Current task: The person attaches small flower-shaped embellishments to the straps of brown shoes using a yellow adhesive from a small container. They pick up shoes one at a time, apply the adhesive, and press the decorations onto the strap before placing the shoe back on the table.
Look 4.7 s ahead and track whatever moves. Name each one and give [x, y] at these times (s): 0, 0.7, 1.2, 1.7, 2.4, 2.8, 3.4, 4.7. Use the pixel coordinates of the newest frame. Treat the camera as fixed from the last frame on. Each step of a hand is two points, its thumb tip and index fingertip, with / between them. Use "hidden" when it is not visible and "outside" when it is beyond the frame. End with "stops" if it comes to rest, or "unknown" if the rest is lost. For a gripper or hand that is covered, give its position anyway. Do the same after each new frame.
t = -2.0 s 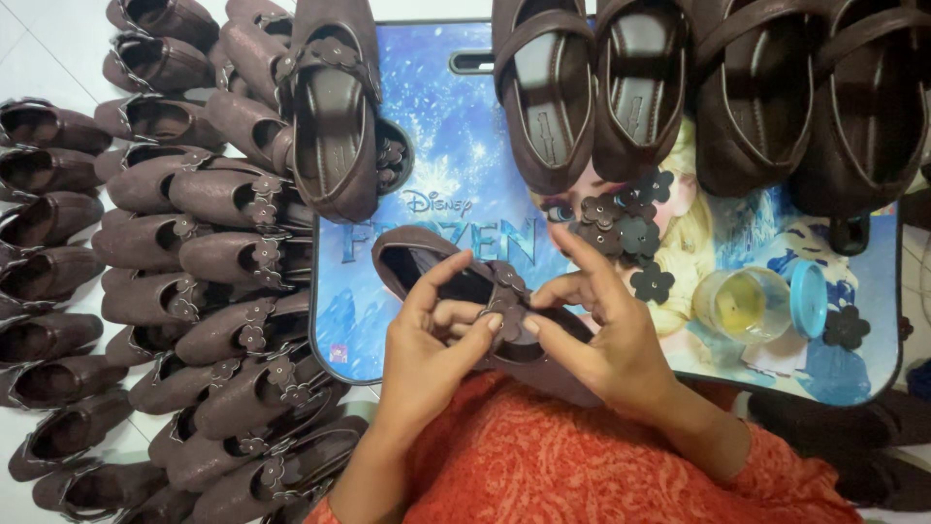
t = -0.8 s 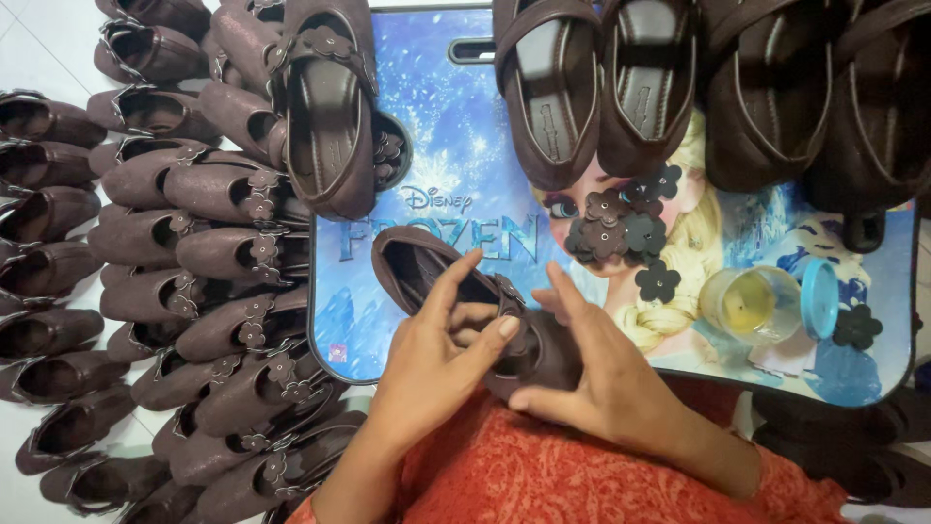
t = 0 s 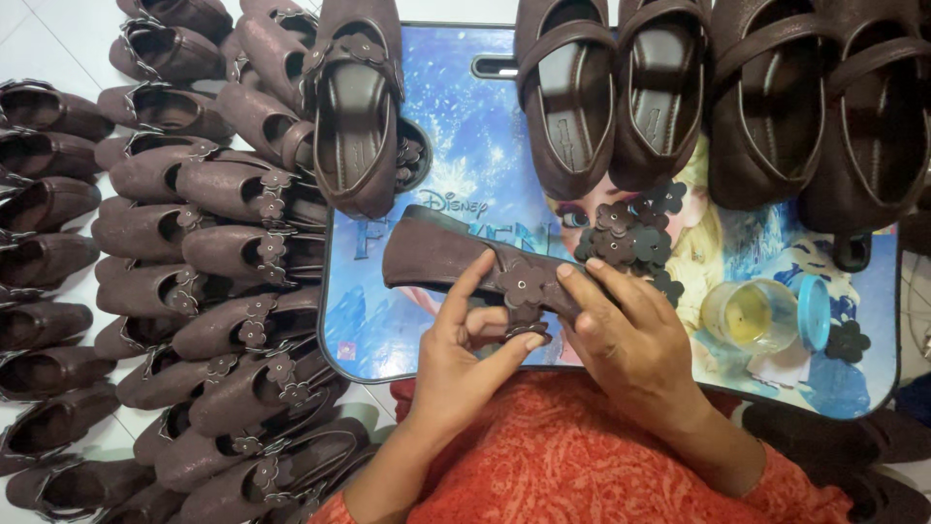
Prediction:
left hand: [533, 341]/[485, 255] [524, 334]/[493, 258] [522, 331]/[494, 257] [518, 326]/[481, 236] [515, 319]/[487, 238] [523, 321]/[488, 243] [523, 333]/[472, 238] [469, 381]/[430, 293]
right hand: [567, 316]/[576, 303] [562, 317]/[579, 308] [556, 317]/[582, 307] [540, 336]/[614, 324] [539, 330]/[600, 298] [540, 333]/[604, 303] [570, 342]/[678, 302] [580, 312]/[626, 221]

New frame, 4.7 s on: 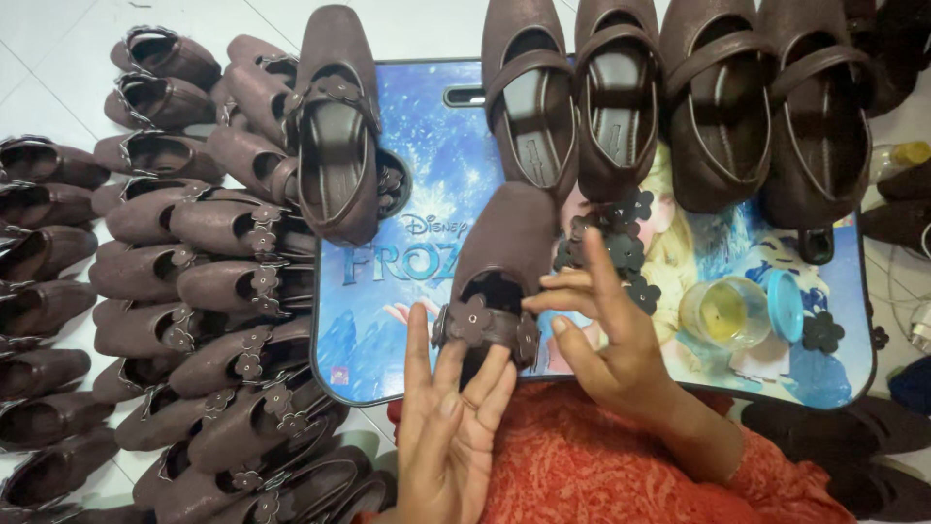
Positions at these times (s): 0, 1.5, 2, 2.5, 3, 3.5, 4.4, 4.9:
brown shoe with flower-decorated strap: [495, 298] [485, 312] [488, 315] [487, 312] [438, 110] [433, 117] [421, 111] [421, 111]
left hand: [457, 394]/[417, 313] [469, 315]/[473, 287] [458, 328]/[420, 271] [449, 333]/[420, 272] [394, 100]/[352, 37] [386, 223]/[321, 174] [457, 260]/[455, 242] [585, 285]/[578, 240]
right hand: [562, 321]/[595, 231] [506, 310]/[525, 262] [520, 330]/[595, 254] [521, 328]/[574, 253] [469, 88]/outside [443, 240]/[401, 173] [559, 361]/[590, 333] [739, 373]/[834, 355]

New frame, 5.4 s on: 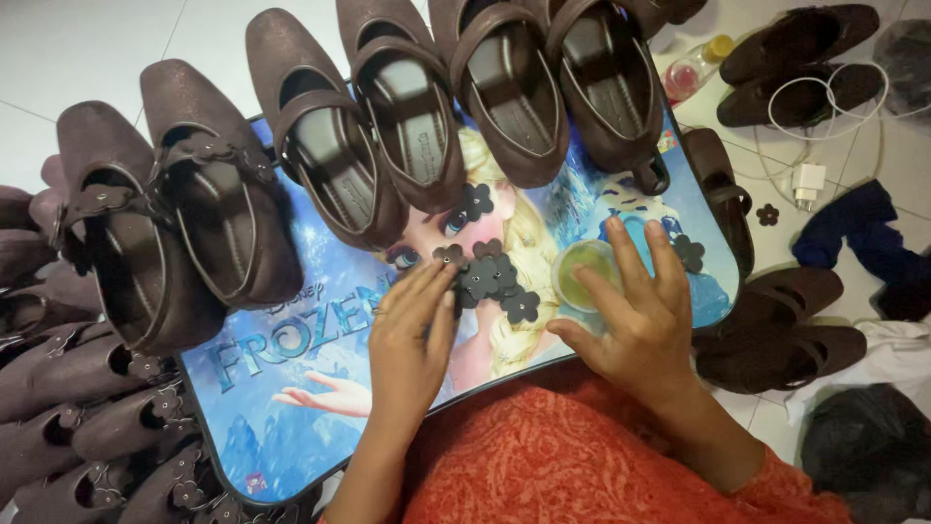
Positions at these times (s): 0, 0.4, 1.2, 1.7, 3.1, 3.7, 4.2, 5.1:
brown Mary Jane shoe: [326, 134] [326, 134] [326, 134] [326, 134] [326, 134] [326, 134] [326, 134] [339, 324]
brown flower embellishment: hidden [436, 304] [441, 311] [452, 310] [466, 313] [475, 325] [474, 356] [505, 334]
left hand: [449, 297]/[448, 266] [431, 305]/[427, 273] [448, 309]/[435, 265] [460, 313]/[433, 257] [441, 327]/[401, 270] [444, 329]/[414, 269] [448, 346]/[451, 283] [296, 472]/[292, 436]
right hand: [548, 321]/[580, 270] [545, 321]/[582, 271] [572, 355]/[614, 312] [572, 373]/[575, 334] [504, 328]/[476, 316] [514, 314]/[504, 286] [502, 343]/[514, 274] [528, 323]/[572, 229]

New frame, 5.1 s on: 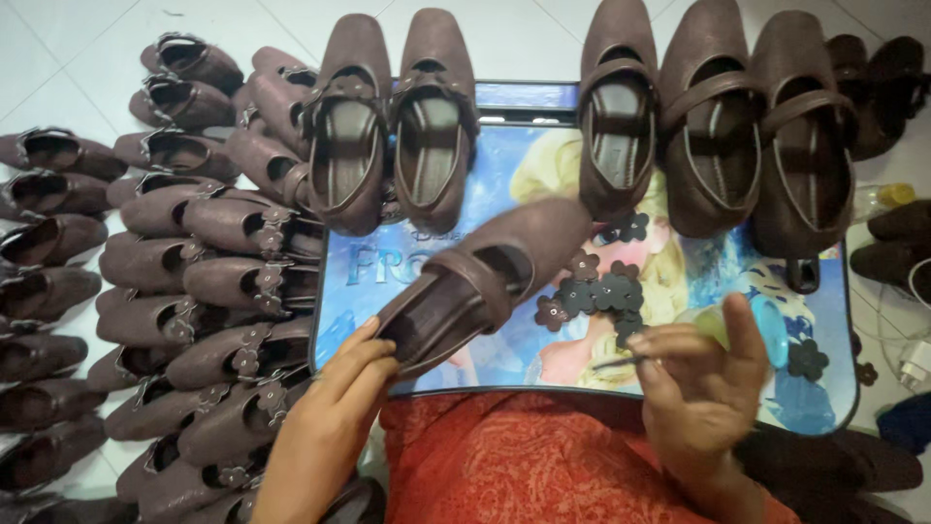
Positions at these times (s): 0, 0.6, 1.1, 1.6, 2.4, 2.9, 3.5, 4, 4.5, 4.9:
brown Mary Jane shoe: [480, 284] [481, 293] [482, 280] [478, 275] [481, 277] [478, 278] [489, 293] [504, 300] [466, 336] [493, 309]
brown flower embellishment: [620, 361] [547, 329] [486, 325] [481, 324] [476, 324] [464, 317] [495, 324] [516, 333] [452, 374] [489, 275]
left hand: [381, 392]/[395, 359] [493, 338]/[460, 339] [493, 345]/[472, 310] [497, 353]/[474, 317] [483, 329]/[465, 337] [471, 318]/[441, 344] [504, 342]/[479, 334] [520, 339]/[490, 354] [444, 416]/[445, 371] [548, 380]/[484, 298]
right hand: [645, 361]/[736, 295] [569, 335]/[610, 253] [513, 327]/[539, 248] [506, 320]/[530, 244] [506, 323]/[530, 246] [529, 317]/[574, 236] [530, 315]/[563, 239] [549, 329]/[582, 252] [690, 390]/[799, 351] [704, 379]/[727, 356]

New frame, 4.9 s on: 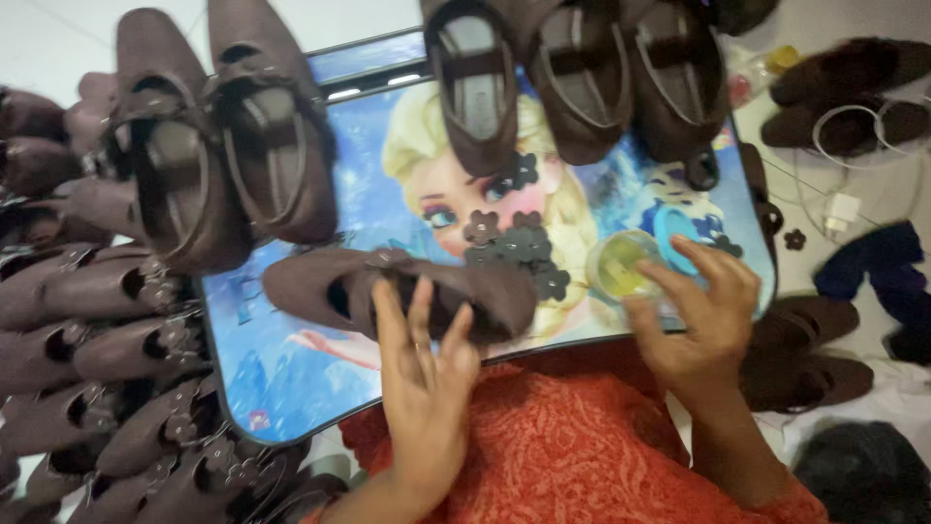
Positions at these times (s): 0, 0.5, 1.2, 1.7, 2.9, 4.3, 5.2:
brown Mary Jane shoe: [400, 294] [377, 251] [377, 251] [377, 251] [377, 251] [377, 251] [381, 259]
brown flower embellishment: [384, 261] [353, 209] stops
brown flower embellishment: [548, 282] [548, 282] [549, 290] [547, 295] [523, 315] [513, 354] [447, 291]
left hand: [465, 355]/[386, 287] [524, 274]/[522, 237] [554, 300]/[548, 274] [527, 291]/[516, 251] [502, 308]/[490, 262] [493, 335]/[495, 285] [417, 303]/[393, 288]
right hand: [630, 297]/[645, 268] [576, 308]/[613, 263] [596, 339]/[639, 311] [605, 339]/[593, 321] [560, 320]/[546, 311] [536, 340]/[549, 268] [471, 282]/[474, 188]

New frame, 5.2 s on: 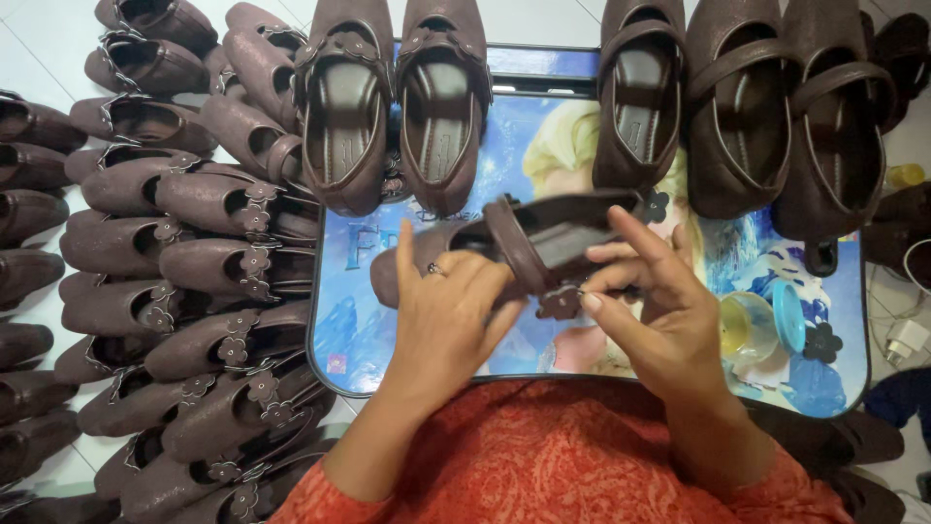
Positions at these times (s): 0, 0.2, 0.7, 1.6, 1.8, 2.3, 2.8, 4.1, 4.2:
brown Mary Jane shoe: [506, 255] [526, 281] [529, 285] [530, 292] [531, 293] [531, 298] [533, 308] [512, 284] [504, 258]
brown flower embellishment: [503, 202] [523, 236] [521, 238] [523, 243] [523, 244] [523, 249] [526, 261] [504, 243] [491, 214]
brown flower embellishment: [561, 303] [561, 316] [551, 313] [550, 326] [550, 328] [551, 335] [547, 354] hidden hidden
left hand: [516, 306]/[502, 284] [527, 335]/[517, 303] [555, 349]/[526, 305] [547, 337]/[523, 323] [547, 339]/[521, 325] [546, 343]/[520, 336] [546, 358]/[530, 350] [536, 336]/[508, 338] [534, 308]/[503, 316]
right hand: [589, 301]/[617, 216] [588, 312]/[605, 222] [579, 308]/[595, 218] [576, 326]/[591, 234] [572, 329]/[589, 235] [572, 339]/[591, 244] [553, 352]/[593, 266] [731, 334]/[896, 276] [739, 344]/[893, 294]

